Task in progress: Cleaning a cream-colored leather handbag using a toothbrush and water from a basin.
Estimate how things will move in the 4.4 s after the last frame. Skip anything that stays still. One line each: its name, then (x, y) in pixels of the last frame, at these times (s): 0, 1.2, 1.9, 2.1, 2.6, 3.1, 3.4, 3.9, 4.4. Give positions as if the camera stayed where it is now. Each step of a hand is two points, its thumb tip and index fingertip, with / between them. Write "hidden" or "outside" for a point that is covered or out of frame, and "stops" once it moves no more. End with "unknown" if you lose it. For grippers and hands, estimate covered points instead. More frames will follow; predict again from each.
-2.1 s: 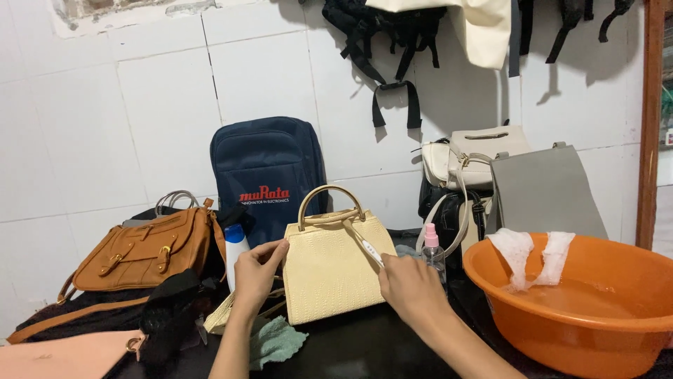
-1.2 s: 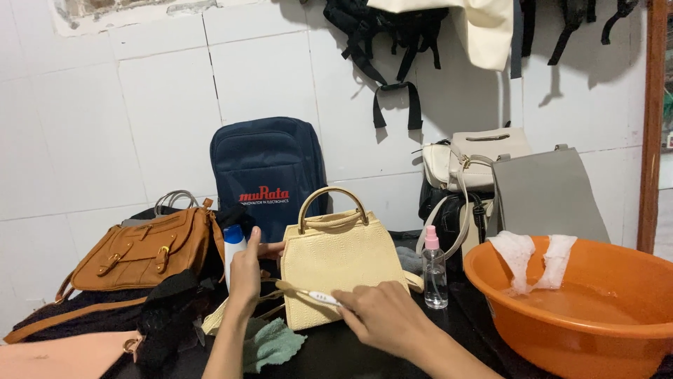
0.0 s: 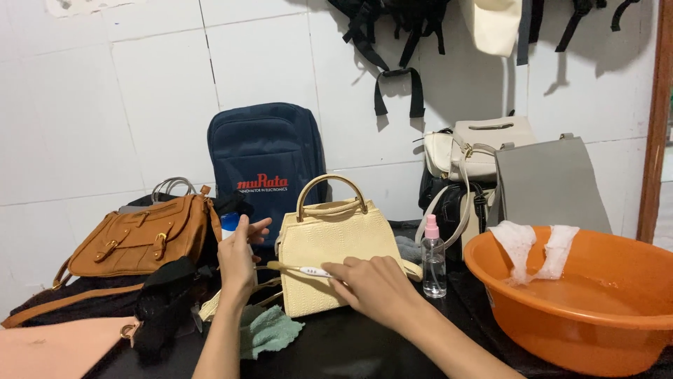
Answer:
white toothbrush: (309, 271) (320, 292) (322, 299) (322, 289) (326, 297) (325, 295) (328, 301) (327, 292) (325, 291)
mint green cloth: (268, 332) (268, 332) (268, 332) (268, 332) (268, 332) (241, 329) (226, 335) (191, 335) (191, 335)
left hand: (243, 217)/(270, 222) (261, 220)/(276, 225) (264, 222)/(278, 228) (265, 222)/(280, 226) (267, 233)/(270, 247) (237, 348)/(232, 346) (225, 311)/(224, 313) (265, 219)/(272, 219) (281, 206)/(286, 204)
right hand: (334, 283)/(324, 267) (343, 298)/(328, 289) (346, 301)/(332, 295) (345, 296)/(332, 288) (353, 297)/(337, 287) (346, 297)/(334, 287) (351, 303)/(335, 292) (352, 297)/(336, 285) (347, 298)/(336, 285)

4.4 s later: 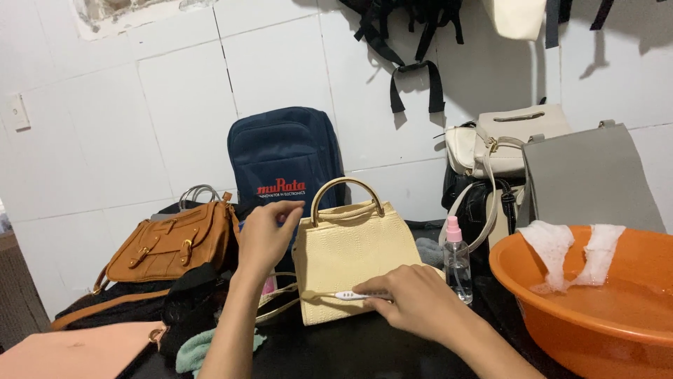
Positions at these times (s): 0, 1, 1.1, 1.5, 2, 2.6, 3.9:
white toothbrush: (346, 296) (413, 289) (420, 288) (372, 316) (385, 296) (397, 296) (421, 287)
left hand: (299, 210)/(304, 208) (306, 208)/(305, 219) (305, 208)/(302, 220) (312, 208)/(301, 216) (298, 213)/(298, 224) (302, 206)/(303, 214) (305, 205)/(308, 206)
right hand: (369, 303)/(357, 290) (433, 306)/(422, 290) (434, 307)/(430, 297) (397, 337)/(380, 314) (409, 322)/(404, 309) (418, 329)/(408, 316) (427, 299)/(426, 302)

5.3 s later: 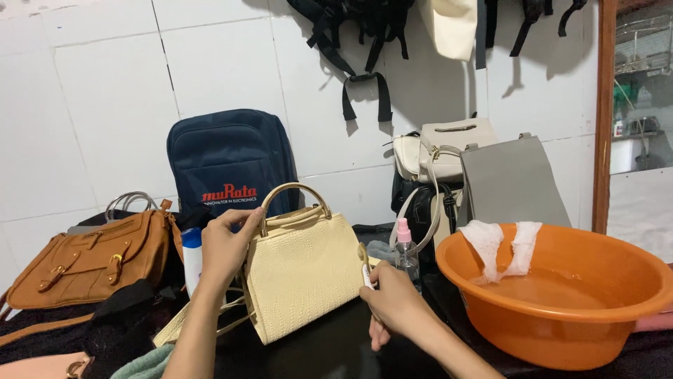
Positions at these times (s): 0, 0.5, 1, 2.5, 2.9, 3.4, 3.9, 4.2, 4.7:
white toothbrush: (367, 274) (384, 304) (347, 265) (350, 290) (346, 295) (334, 315) (334, 305) (348, 289) (335, 299)
right hand: (365, 289)/(373, 287) (387, 320)/(401, 320) (353, 295)/(353, 283) (370, 320)/(361, 307) (365, 317)/(357, 307) (362, 329)/(348, 316) (359, 317)/(346, 301) (364, 311)/(354, 295) (358, 316)/(347, 298)

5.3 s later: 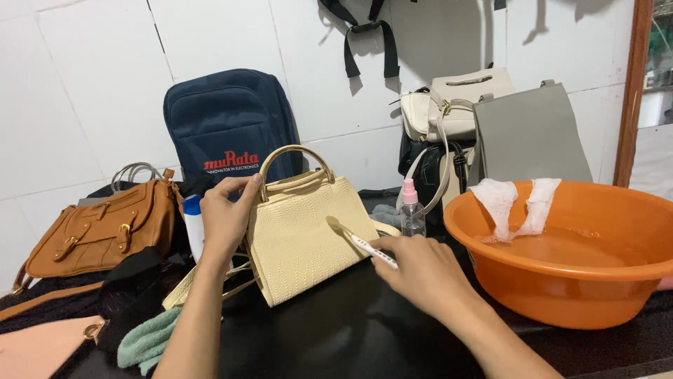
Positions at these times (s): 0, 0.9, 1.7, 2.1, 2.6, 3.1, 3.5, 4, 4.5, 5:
white toothbrush: (361, 243) (356, 247) (367, 240) (374, 237) (372, 239) (358, 223) (354, 158) (343, 209) (330, 260) (336, 247)
right hand: (375, 264)/(366, 247) (373, 267)/(363, 251) (378, 261)/(374, 246) (385, 259)/(381, 247) (384, 259)/(380, 249) (371, 241)/(369, 227) (365, 172)/(371, 167) (355, 227)/(354, 213) (356, 276)/(350, 269) (361, 259)/(350, 250)

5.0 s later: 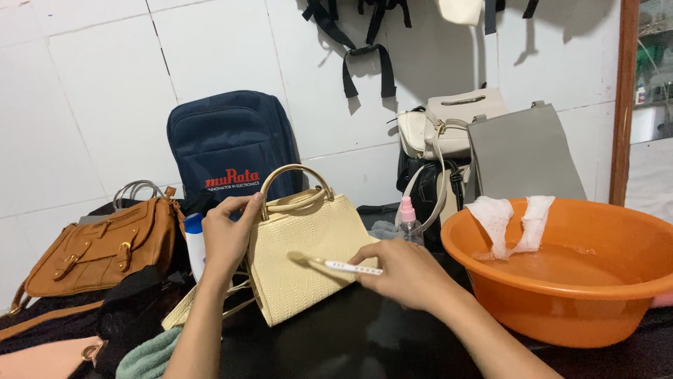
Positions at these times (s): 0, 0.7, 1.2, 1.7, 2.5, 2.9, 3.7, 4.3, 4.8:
white toothbrush: (335, 264) (328, 273) (338, 245) (318, 252) (334, 232) (337, 232) (306, 240) (320, 244) (304, 254)
left hand: (261, 196)/(264, 199) (261, 195)/(263, 199) (260, 196)/(263, 199) (260, 196)/(264, 199) (276, 210)/(268, 202) (270, 197)/(264, 205) (271, 190)/(266, 198) stops
right hand: (360, 277)/(350, 268) (353, 289)/(342, 272) (347, 267)/(343, 253) (332, 277)/(324, 259) (343, 253)/(339, 240) (342, 252)/(341, 237) (321, 263)/(317, 251) (331, 264)/(329, 267) (323, 278)/(317, 265)

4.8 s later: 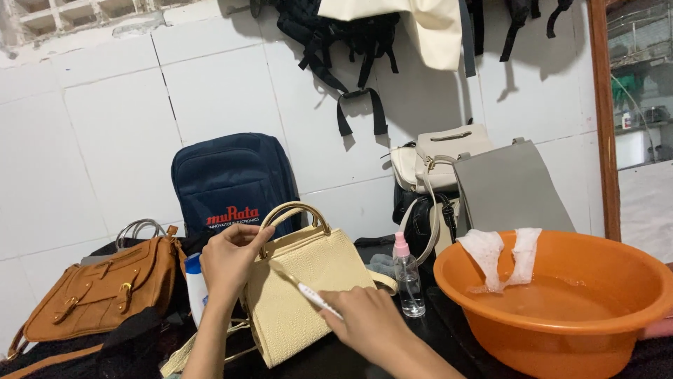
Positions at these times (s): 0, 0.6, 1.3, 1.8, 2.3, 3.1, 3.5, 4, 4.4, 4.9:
white toothbrush: (306, 291) (321, 291) (361, 276) (303, 323) (347, 295) (311, 340) (320, 344) (317, 344) (321, 352) (343, 322)
right hand: (324, 315)/(318, 301) (337, 312)/(336, 311) (370, 297)/(380, 308) (325, 345)/(322, 345) (364, 319)/(371, 325) (339, 358)/(329, 350) (353, 345)/(335, 338) (350, 347)/(335, 335) (358, 349)/(340, 346) (372, 333)/(356, 321)

